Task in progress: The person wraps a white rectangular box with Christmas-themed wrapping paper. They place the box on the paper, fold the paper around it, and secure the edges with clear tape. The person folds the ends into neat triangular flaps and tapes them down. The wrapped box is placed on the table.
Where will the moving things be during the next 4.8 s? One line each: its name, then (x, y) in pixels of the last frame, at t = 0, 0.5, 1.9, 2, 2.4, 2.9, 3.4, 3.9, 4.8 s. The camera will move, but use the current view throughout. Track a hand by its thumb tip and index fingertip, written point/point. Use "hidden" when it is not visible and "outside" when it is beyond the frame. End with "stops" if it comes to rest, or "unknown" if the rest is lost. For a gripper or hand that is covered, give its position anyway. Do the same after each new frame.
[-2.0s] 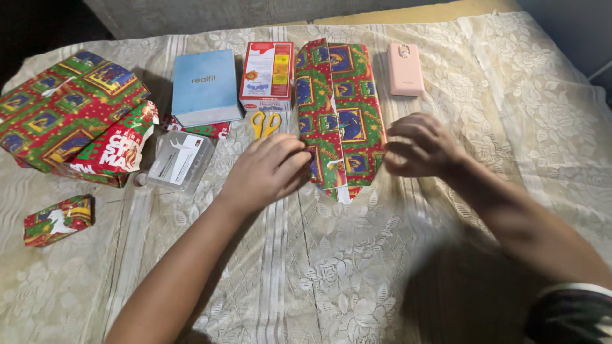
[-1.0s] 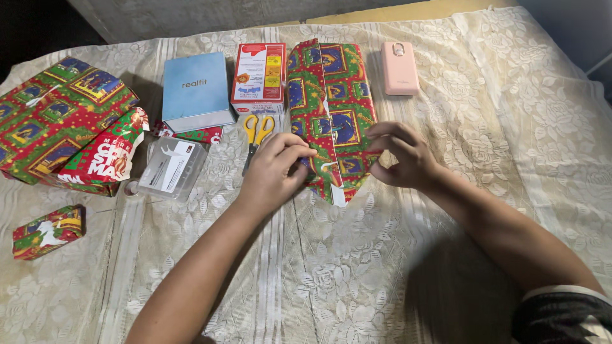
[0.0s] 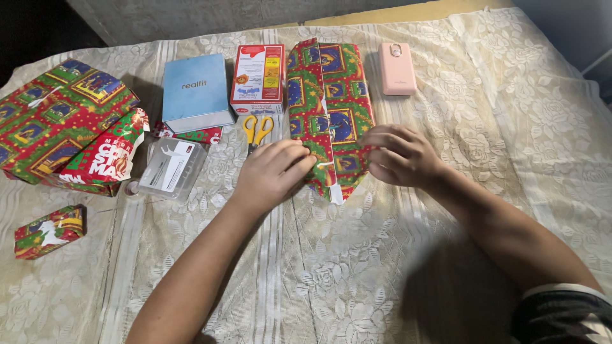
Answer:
left hand: (307, 171)/(311, 160) (316, 177)/(321, 159) (322, 179)/(316, 165) (315, 165)/(307, 151) (315, 166)/(307, 151) (312, 179)/(308, 150) (305, 164)/(306, 151) (303, 163)/(302, 158) (303, 168)/(302, 160)
right hand: (369, 156)/(374, 155) (361, 170)/(363, 165) (373, 165)/(372, 155) (373, 158)/(374, 152) (365, 158)/(367, 141) (370, 168)/(368, 141) (375, 150)/(369, 133) (379, 148)/(380, 145) (384, 145)/(386, 149)

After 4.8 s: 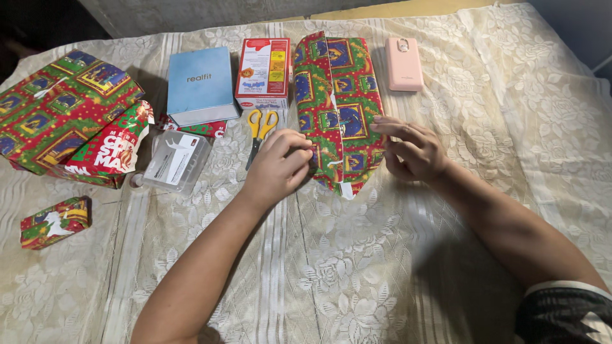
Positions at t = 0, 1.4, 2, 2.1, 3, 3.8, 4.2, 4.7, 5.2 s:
white box in Christmas wrapping paper: (339, 109) (338, 105) (339, 103) (337, 102) (337, 101) (335, 100) (335, 101) (335, 101) (334, 94)
left hand: (307, 164)/(307, 155) (321, 169)/(322, 158) (325, 168)/(327, 159) (324, 171)/(327, 162) (323, 171)/(328, 161) (326, 169)/(327, 162) (326, 171)/(327, 162) (328, 171)/(331, 163) (326, 166)/(323, 143)
right hand: (389, 141)/(391, 145) (361, 158)/(371, 148) (359, 161)/(366, 153) (363, 162)/(365, 159) (360, 177)/(366, 175) (359, 171)/(370, 141) (356, 161)/(363, 136) (355, 160)/(362, 137) (254, 153)/(236, 138)

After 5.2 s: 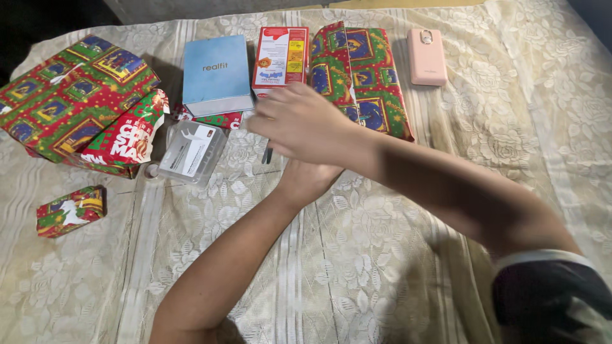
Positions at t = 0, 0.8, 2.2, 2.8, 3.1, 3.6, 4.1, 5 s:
left hand: (347, 161)/(345, 137) (348, 158)/(342, 145) (347, 165)/(352, 157) (355, 169)/(354, 153) (357, 173)/(355, 149) (351, 163)/(355, 151) (351, 162)/(354, 149) (354, 161)/(355, 144)
right hand: (274, 146)/(257, 129) (221, 140)/(201, 130) (386, 148)/(383, 146) (377, 155)/(379, 148) (376, 158)/(383, 152) (379, 162)/(379, 156) (395, 188)/(388, 159) (375, 162)/(379, 168)

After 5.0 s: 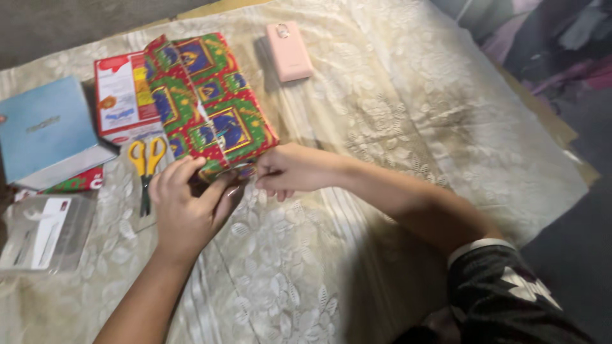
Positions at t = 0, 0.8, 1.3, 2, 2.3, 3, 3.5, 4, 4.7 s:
left hand: (238, 191)/(231, 174) (242, 194)/(230, 176) (233, 188)/(227, 178) (234, 188)/(228, 178) (234, 187)/(227, 178) (226, 193)/(221, 187) (229, 193)/(246, 181) (229, 192)/(228, 181) (229, 195)/(214, 186)
right hand: (261, 185)/(269, 189) (259, 177)/(268, 165) (247, 179)/(261, 170) (241, 172)/(256, 166) (241, 172)/(258, 166) (240, 169)/(266, 166) (244, 168)/(234, 130) (249, 167)/(237, 135) (245, 179)/(239, 140)

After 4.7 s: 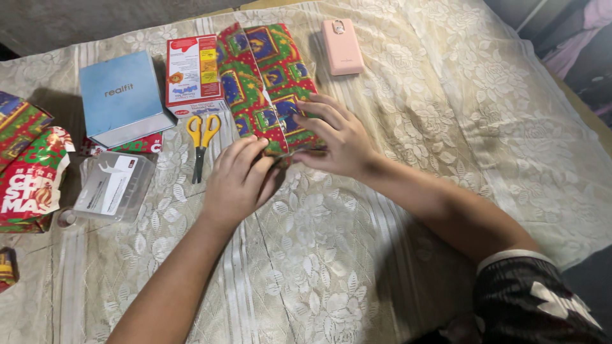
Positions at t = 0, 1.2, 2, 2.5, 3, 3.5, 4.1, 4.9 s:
white box in Christmas wrapping paper: (271, 92) (267, 77) (283, 103) (279, 108) (291, 164) (272, 160) (254, 143) (263, 144)
left hand: (280, 168)/(270, 157) (259, 164)/(221, 115) (276, 172)/(233, 127) (267, 170)/(208, 117) (289, 217)/(211, 135) (276, 203)/(169, 117) (237, 178)/(175, 141) (251, 190)/(236, 165)
right hand: (295, 156)/(297, 118) (335, 100)/(325, 74) (312, 150)/(288, 88) (302, 149)/(295, 118) (322, 231)/(268, 147) (310, 220)/(243, 142) (305, 131)/(321, 93) (319, 144)/(317, 132)

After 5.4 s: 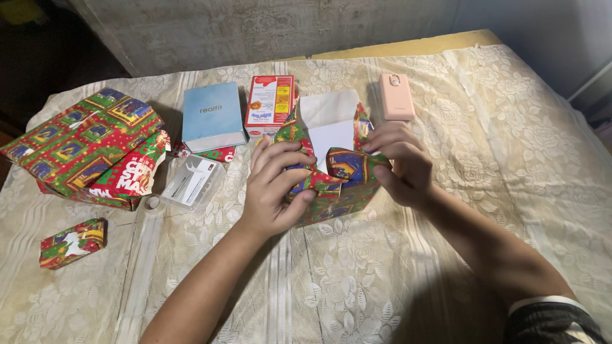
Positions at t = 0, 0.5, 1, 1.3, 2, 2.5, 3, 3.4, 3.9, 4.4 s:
left hand: (313, 191)/(306, 177) (313, 185)/(302, 173) (308, 181)/(305, 180) (319, 183)/(308, 178) (313, 178)/(307, 168) (320, 179)/(307, 162) (316, 179)/(307, 175) (311, 180)/(302, 184) (312, 180)/(303, 185) (301, 168)/(290, 170)
right hand: (376, 164)/(381, 160) (375, 168)/(380, 161) (377, 165)/(380, 162) (374, 171)/(377, 165) (369, 166)/(369, 164) (345, 186)/(339, 154) (332, 181)/(326, 170) (376, 146)/(382, 121) (378, 164)/(384, 167) (363, 151)/(365, 148)

